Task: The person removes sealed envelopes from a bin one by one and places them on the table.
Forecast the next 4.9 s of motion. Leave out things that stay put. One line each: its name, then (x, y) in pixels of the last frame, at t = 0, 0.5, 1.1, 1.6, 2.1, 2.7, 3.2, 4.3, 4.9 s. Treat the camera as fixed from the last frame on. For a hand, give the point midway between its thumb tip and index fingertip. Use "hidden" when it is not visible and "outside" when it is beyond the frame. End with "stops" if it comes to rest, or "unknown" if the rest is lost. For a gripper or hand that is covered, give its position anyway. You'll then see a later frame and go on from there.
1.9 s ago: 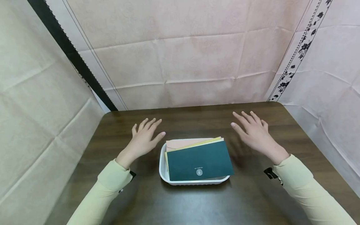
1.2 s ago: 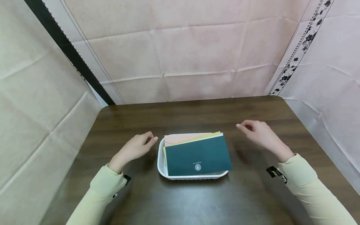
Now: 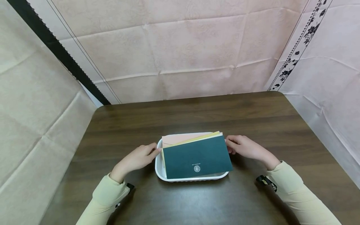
white plastic basket: (191, 158) (189, 158) (177, 157) stops
dark green envelope: (196, 157) (194, 157) (182, 156) (180, 156) (181, 156) (181, 156) (180, 156) (182, 151) (182, 147)
left hand: (159, 153) (156, 153) (146, 153) stops
right hand: (224, 145) (221, 145) (209, 144) (208, 144) (208, 142) (201, 135) (196, 147) (196, 143) (197, 140)

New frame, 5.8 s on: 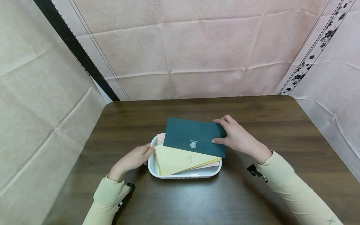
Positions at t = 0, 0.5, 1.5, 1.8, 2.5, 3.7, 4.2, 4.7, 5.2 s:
dark green envelope: (195, 137) (197, 136) (209, 123) (217, 117) (235, 109) (269, 111) (275, 113) (275, 115) (275, 116)
right hand: (212, 132) (214, 129) (233, 116) (242, 111) (261, 109) (292, 119) (297, 123) (292, 126) (295, 125)

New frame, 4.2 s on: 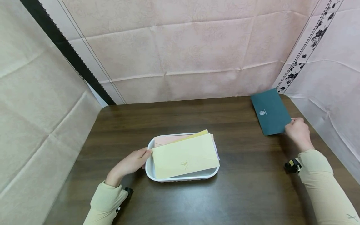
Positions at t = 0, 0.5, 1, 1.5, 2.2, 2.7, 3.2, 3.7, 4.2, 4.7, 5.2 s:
right hand: (292, 121) (288, 124) (290, 123) (288, 126) (288, 128) (289, 125) (271, 115) (236, 117) (220, 132) (216, 141) (206, 146)

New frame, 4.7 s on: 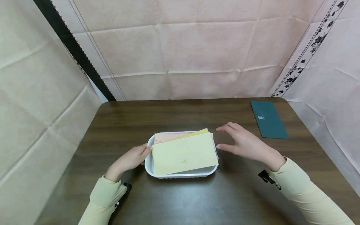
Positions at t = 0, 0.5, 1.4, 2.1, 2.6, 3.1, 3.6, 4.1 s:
pale cream envelope: (184, 154) (184, 153) (183, 153) (183, 152) (185, 147) (188, 144) (193, 133) (188, 122)
right hand: (216, 140) (206, 144) (206, 143) (206, 140) (206, 138) (207, 129) (213, 119) (211, 108)

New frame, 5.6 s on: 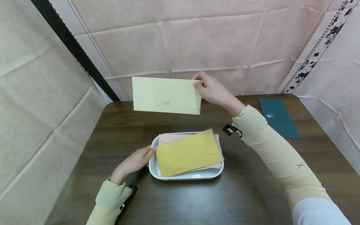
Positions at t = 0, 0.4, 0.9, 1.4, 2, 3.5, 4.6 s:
pale cream envelope: (167, 96) (169, 102) (170, 109) (173, 116) (167, 120) (161, 119) (153, 122)
right hand: (192, 82) (191, 88) (190, 94) (190, 100) (183, 104) (178, 105) (169, 108)

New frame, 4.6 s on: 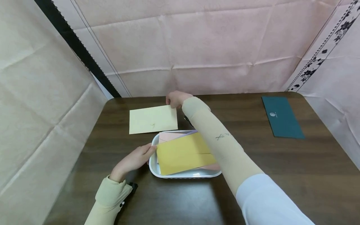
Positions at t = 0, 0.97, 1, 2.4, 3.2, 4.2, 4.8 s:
right hand: (170, 105) (171, 112) (171, 111) (182, 101) (188, 99) (191, 127) (197, 138)

